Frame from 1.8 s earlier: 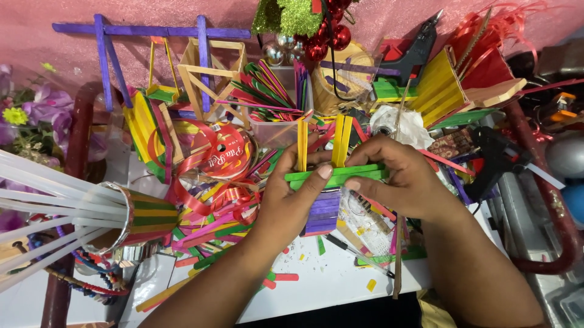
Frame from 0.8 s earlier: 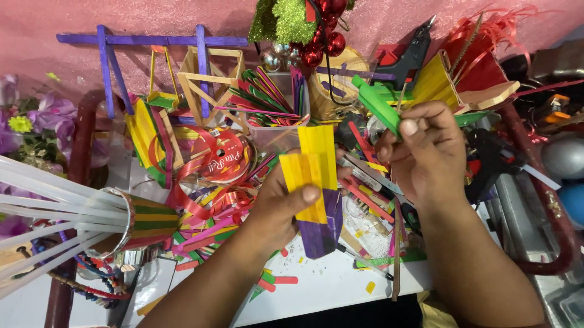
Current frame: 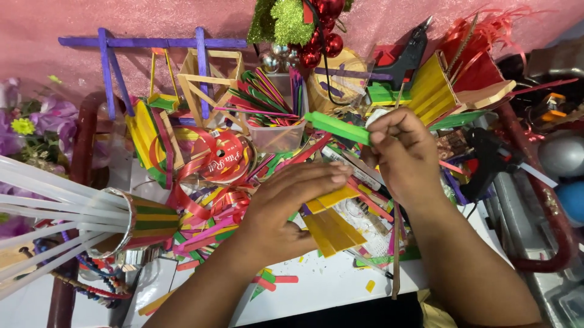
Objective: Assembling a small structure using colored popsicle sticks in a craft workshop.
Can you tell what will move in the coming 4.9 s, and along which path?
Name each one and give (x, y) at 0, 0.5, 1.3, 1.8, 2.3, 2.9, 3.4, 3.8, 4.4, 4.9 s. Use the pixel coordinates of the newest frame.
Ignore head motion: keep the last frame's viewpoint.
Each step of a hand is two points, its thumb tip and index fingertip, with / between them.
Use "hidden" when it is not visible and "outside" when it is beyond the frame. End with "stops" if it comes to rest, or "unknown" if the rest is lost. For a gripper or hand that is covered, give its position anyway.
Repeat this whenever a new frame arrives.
purple and yellow popsicle stick structure: (327, 217) (329, 221) (339, 219) (340, 217) (336, 221) (339, 232) (329, 233) (327, 229) (334, 224) (343, 198)
small bunch of green popsicle sticks: (339, 128) (315, 104) (302, 112) stops
left hand: (351, 230)/(341, 181) (349, 233)/(345, 192) (359, 245)/(352, 189) (357, 239)/(354, 197) (334, 213)/(347, 203) (338, 222)/(351, 210) (339, 229)/(349, 212) (334, 228)/(345, 210) (335, 215)/(336, 195) (276, 176)/(292, 169)
right hand: (374, 135)/(374, 135) (315, 108)/(314, 102) (335, 203)/(324, 168) (334, 206)/(323, 170) (334, 201)/(325, 175) (329, 221)/(319, 180) (325, 233)/(318, 189) (327, 241)/(323, 191) (323, 245)/(320, 200) (336, 236)/(321, 186)

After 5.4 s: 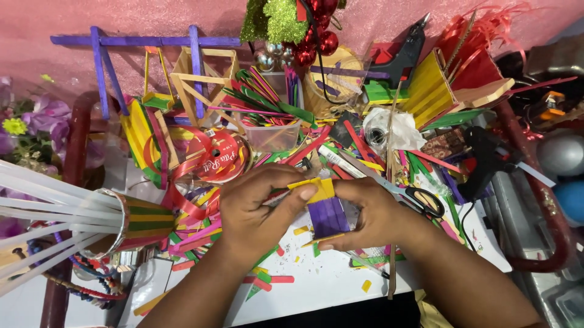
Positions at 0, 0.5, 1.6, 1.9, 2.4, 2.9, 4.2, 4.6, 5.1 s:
purple and yellow popsicle stick structure: (326, 211) (328, 195) (312, 198) (327, 211) (323, 211) (324, 209) (330, 153) (329, 153) (335, 156)
left hand: (312, 188)/(306, 181) (341, 248)/(325, 148) (337, 231)/(327, 182) (343, 249)/(339, 199) (337, 245)/(329, 208) (339, 246)/(331, 204) (329, 197)/(312, 160) (325, 194)/(319, 154) (332, 200)/(316, 155)
right hand: (321, 245)/(312, 198) (324, 234)/(313, 189) (369, 209)/(339, 184) (336, 205)/(343, 179) (351, 185)/(340, 182) (410, 150)/(396, 158) (349, 193)/(335, 151) (338, 193)/(332, 151) (348, 182)/(349, 161)

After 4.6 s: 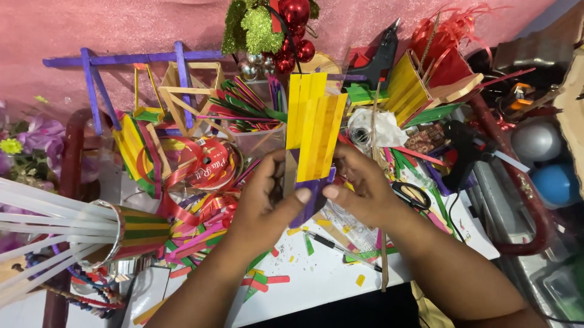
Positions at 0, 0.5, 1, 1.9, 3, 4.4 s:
purple and yellow popsicle stick structure: (313, 153) (318, 156) (294, 176) (302, 190) (323, 188) (323, 186)
left hand: (309, 191)/(304, 155) (317, 197)/(301, 156) (328, 206)/(303, 159) (323, 211)/(307, 171) (316, 209)/(306, 163) (309, 202)/(310, 173)
right hand: (324, 190)/(316, 151) (333, 180)/(333, 160) (327, 178)/(325, 165) (362, 147)/(361, 157) (348, 221)/(349, 172) (321, 201)/(323, 167)

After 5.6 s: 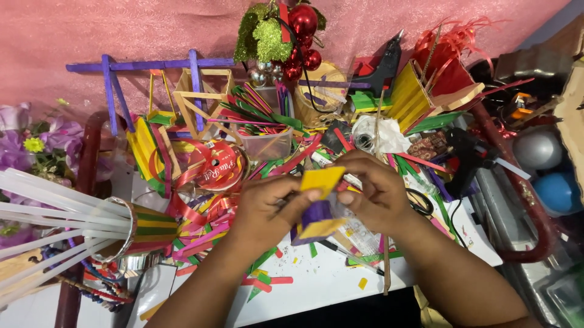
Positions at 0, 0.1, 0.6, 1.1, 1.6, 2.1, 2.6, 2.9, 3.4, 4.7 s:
purple and yellow popsicle stick structure: (318, 206) (323, 214) (329, 212) (336, 194) (329, 191) (275, 179) (277, 182) (273, 182) (265, 193) (266, 207)
left hand: (316, 195)/(314, 200) (324, 198)/(318, 204) (325, 199)/(318, 192) (338, 236)/(332, 182) (333, 235)/(327, 195) (298, 207)/(295, 157) (303, 201)/(287, 151) (297, 193)/(282, 150) (258, 180)/(276, 147) (262, 194)/(294, 159)
right hand: (340, 196)/(331, 171) (337, 192)/(332, 180) (336, 189)/(337, 190) (344, 171)/(343, 174) (360, 164)/(346, 160) (370, 145)/(360, 175) (344, 160)/(339, 183) (348, 158)/(341, 179) (352, 147)/(345, 166) (337, 160)/(336, 161)

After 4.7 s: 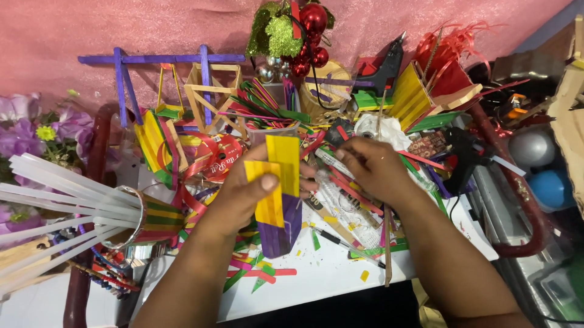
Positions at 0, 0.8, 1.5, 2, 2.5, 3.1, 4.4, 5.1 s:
purple and yellow popsicle stick structure: (276, 196) (273, 188) (274, 188) (274, 189) (273, 188) (274, 188) (300, 196) (296, 189)
left hand: (275, 182)/(303, 152) (259, 172)/(288, 143) (261, 173)/(290, 143) (262, 173)/(290, 143) (262, 171)/(290, 143) (263, 171)/(291, 143) (322, 233)/(322, 182) (319, 215)/(316, 168)
right hand: (342, 155)/(340, 157) (395, 119)/(392, 125) (378, 140)/(376, 135) (367, 152)/(367, 146) (375, 144)/(374, 141) (390, 125)/(393, 120) (300, 127)/(295, 113) (331, 66)/(327, 59)

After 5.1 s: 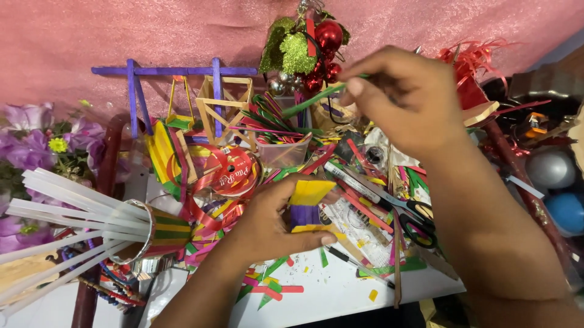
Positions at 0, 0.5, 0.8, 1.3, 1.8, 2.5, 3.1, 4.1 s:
single green popsicle stick: (351, 82) (329, 186) (318, 194) (316, 185) (304, 207) (301, 221) stops
left hand: (332, 238)/(329, 188) (325, 203)/(315, 157) (327, 213)/(316, 164) (287, 177)/(312, 147) (272, 163)/(302, 146) (272, 168)/(310, 153) (275, 170)/(309, 156) (280, 170)/(314, 156)
right hand: (349, 87)/(344, 80) (372, 193)/(368, 182) (357, 187)/(354, 182) (358, 182)/(351, 177) (338, 199)/(334, 191) (335, 213)/(331, 207) (331, 213)/(323, 212) (338, 213)/(324, 217)

